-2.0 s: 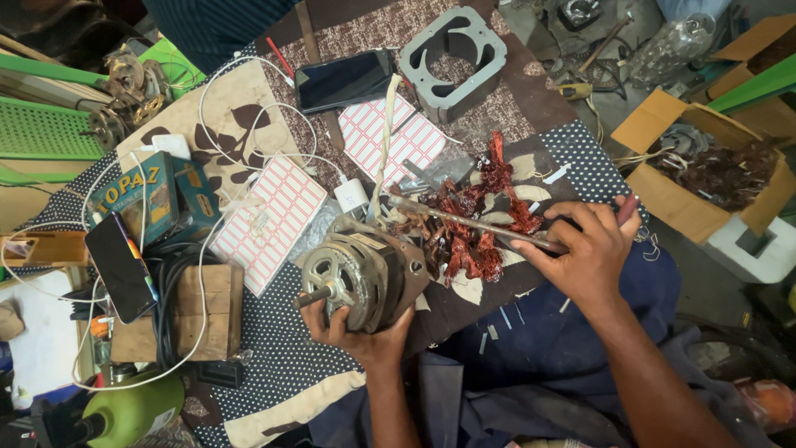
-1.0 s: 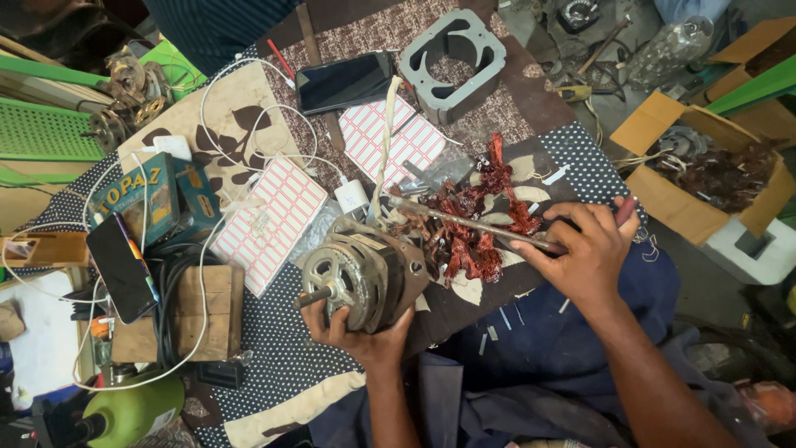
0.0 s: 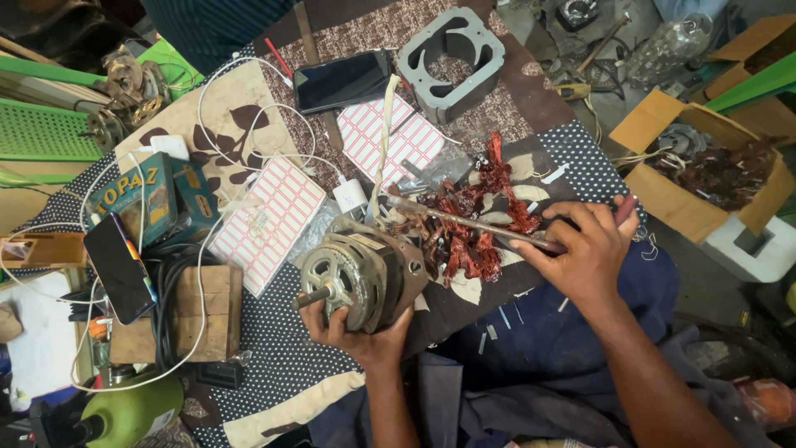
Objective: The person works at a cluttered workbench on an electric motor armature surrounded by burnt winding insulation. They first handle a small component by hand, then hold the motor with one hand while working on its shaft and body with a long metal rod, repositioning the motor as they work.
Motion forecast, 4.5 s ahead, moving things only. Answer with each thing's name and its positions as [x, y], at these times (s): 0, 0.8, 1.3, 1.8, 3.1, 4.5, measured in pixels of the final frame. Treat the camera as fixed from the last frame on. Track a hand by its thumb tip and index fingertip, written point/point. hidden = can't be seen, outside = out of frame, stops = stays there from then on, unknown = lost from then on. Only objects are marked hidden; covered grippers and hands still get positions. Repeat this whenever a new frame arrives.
red-handled screwdriver: [622, 213] [622, 213] [621, 213] [621, 213] [621, 213] [605, 201]
right hand: [519, 243]/[553, 248] [518, 243]/[552, 246] [517, 243]/[551, 246] [518, 243]/[551, 245] [517, 242]/[551, 245] [509, 230]/[540, 233]

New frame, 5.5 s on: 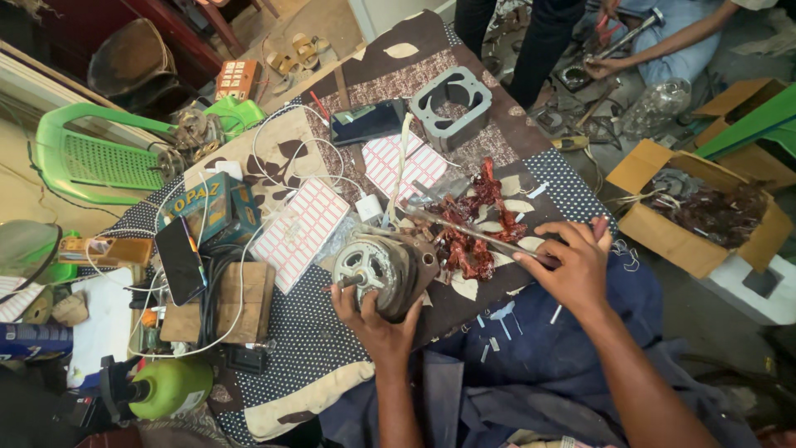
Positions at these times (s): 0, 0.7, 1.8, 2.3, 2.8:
left hand: [419, 299]/[374, 291] [418, 303]/[375, 298] [421, 311]/[376, 305] stops

